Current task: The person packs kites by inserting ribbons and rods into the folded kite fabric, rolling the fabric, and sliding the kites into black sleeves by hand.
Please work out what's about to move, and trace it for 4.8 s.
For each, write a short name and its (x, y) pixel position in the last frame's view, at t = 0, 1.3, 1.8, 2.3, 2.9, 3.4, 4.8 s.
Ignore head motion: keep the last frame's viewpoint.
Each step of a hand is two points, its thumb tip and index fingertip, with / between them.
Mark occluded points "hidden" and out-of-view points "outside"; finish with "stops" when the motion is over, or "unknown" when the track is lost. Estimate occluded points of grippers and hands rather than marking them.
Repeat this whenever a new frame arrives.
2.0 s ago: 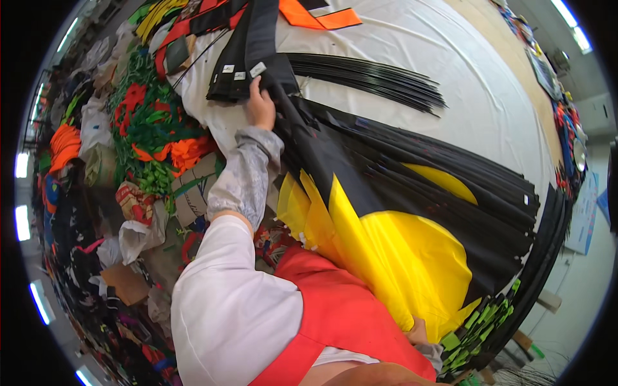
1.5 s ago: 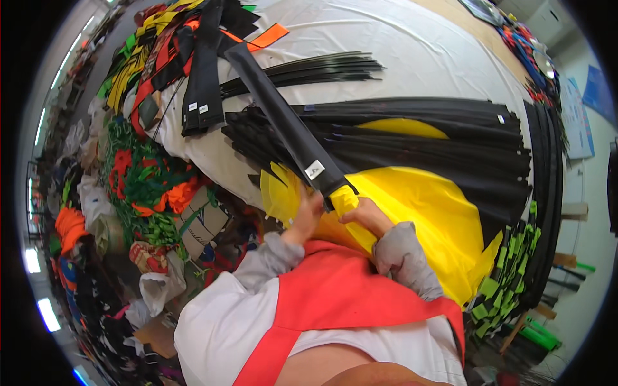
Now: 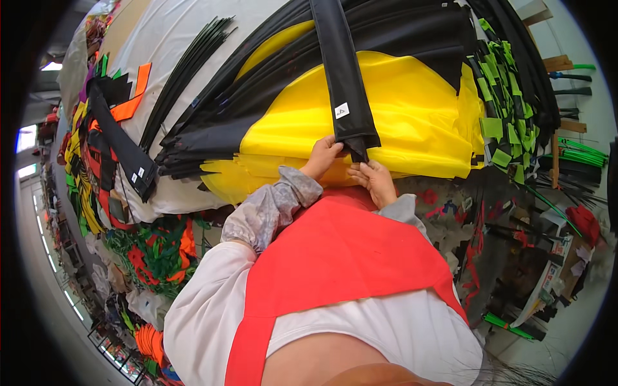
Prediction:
black sleeve with white label: (338, 58) (383, 16) (542, 83) hidden hidden hidden hidden
yellow and black kite: (394, 92) (394, 92) (394, 92) (394, 92) (356, 102) (347, 122) (350, 155)
left hand: (342, 145)/(348, 141) (339, 154)/(342, 148) (326, 166)/(326, 164) (332, 174)/(334, 166) (328, 179)/(330, 172) (321, 111)/(322, 110) (313, 155)/(316, 140)
right hand: (361, 163)/(357, 160) (402, 117)/(404, 109) (497, 105)/(504, 100) (482, 117)/(484, 113) (394, 115)/(386, 109) (348, 72)/(341, 61) (211, 69)/(211, 65)

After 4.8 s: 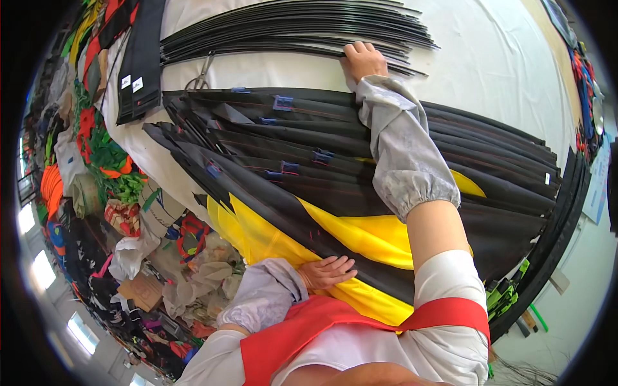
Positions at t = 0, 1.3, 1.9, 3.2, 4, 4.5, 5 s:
yellow and black kite: (352, 246) (357, 225) (362, 204) (315, 175) (305, 199) (293, 186) (319, 257)
black sleeve with white label: (147, 34) (147, 34) (147, 34) (124, 42) (96, 25) (75, 147) (167, 289)
left hand: (338, 277)/(353, 272) (366, 231)/(357, 224) (397, 234)/(385, 223) (153, 94)/(155, 88) (143, 65)/(135, 55) (198, 209)/(215, 182) (306, 294)/(325, 276)
right hand: (342, 58)/(348, 53) (401, 279)/(406, 271) (402, 262)/(414, 254) (322, 331)/(339, 324) (322, 363)/(340, 363) (230, 256)/(250, 237) (292, 307)/(315, 293)

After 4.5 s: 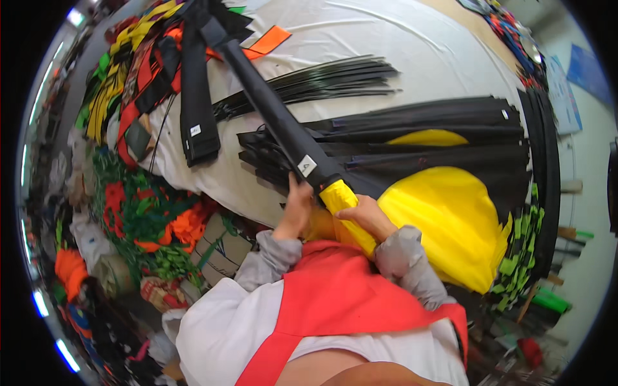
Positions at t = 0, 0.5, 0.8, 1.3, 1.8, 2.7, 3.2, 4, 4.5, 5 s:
yellow and black kite: (340, 198) (399, 251) hidden hidden hidden hidden hidden hidden hidden hidden
black sleeve with white label: (266, 101) (374, 99) (472, 132) (466, 175) (453, 181) (479, 161) (564, 254) hidden hidden hidden
yellow and black kite: (425, 193) (425, 193) (425, 193) (425, 193) (425, 193) (425, 193) (425, 193) (425, 193) (413, 198) (391, 199)
green and black ribbon: hidden hidden hidden hidden hidden hidden hidden (515, 228) (430, 224) hidden
left hand: (310, 183)/(314, 167) (403, 188)/(406, 179) (453, 236)/(452, 230) (419, 236)/(422, 238) (398, 235)/(403, 231) (418, 249)/(412, 250) (407, 252)/(414, 242) (411, 255)/(417, 250) (419, 235)/(424, 231) (405, 192)/(407, 188)
right hand: (337, 215)/(342, 206) (394, 230)/(402, 213) (422, 244)/(424, 243) (400, 239)/(395, 243) (401, 254)/(403, 251) (432, 220)/(432, 217) (545, 262)/(551, 264) (509, 245)/(511, 244) (451, 230)/(446, 224) (435, 156)/(437, 148)

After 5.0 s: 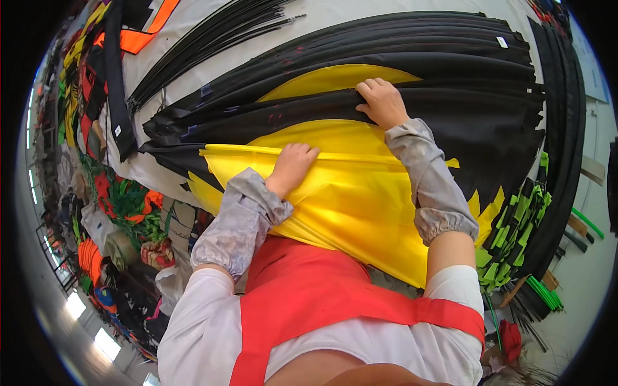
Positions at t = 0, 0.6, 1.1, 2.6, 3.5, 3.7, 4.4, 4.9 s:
yellow and black kite: (338, 150) (325, 156) (336, 183) (336, 195) (348, 181) (345, 181) (342, 153) (261, 147)
thin black rod: hidden hidden hidden (226, 77) (332, 184) hidden hidden hidden
left hand: (309, 159)/(314, 153) (273, 152)/(274, 144) (303, 199)/(308, 182) (296, 204)/(302, 196) (304, 189)/(314, 178) (308, 173)/(306, 173) (333, 145)/(315, 148) (269, 196)/(283, 183)
right hand: (361, 104)/(360, 92) (341, 165)/(334, 153) (361, 175)/(358, 166) (260, 64)/(264, 61) (392, 196)/(395, 194) (389, 192)/(395, 188) (392, 186)/(406, 166) (319, 227)/(321, 211)

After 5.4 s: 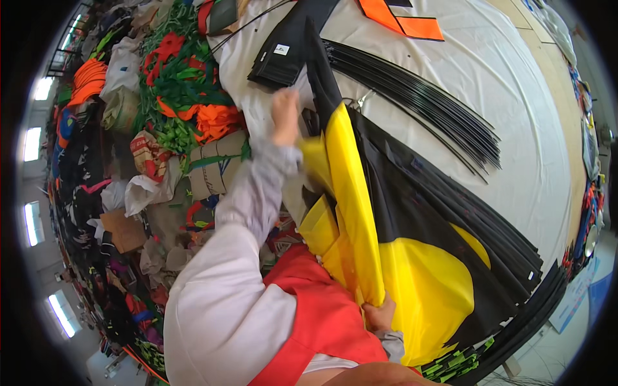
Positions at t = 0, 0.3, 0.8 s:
yellow and black kite: (353, 198) (356, 201) (334, 216)
black sleeve with white label: (297, 24) (307, 25) (310, 15)
left hand: (293, 91)/(292, 93) (284, 78)/(270, 69) (273, 32)/(278, 27)
right hand: (364, 304)/(371, 293) (376, 310)/(384, 299) (367, 341)/(377, 334)

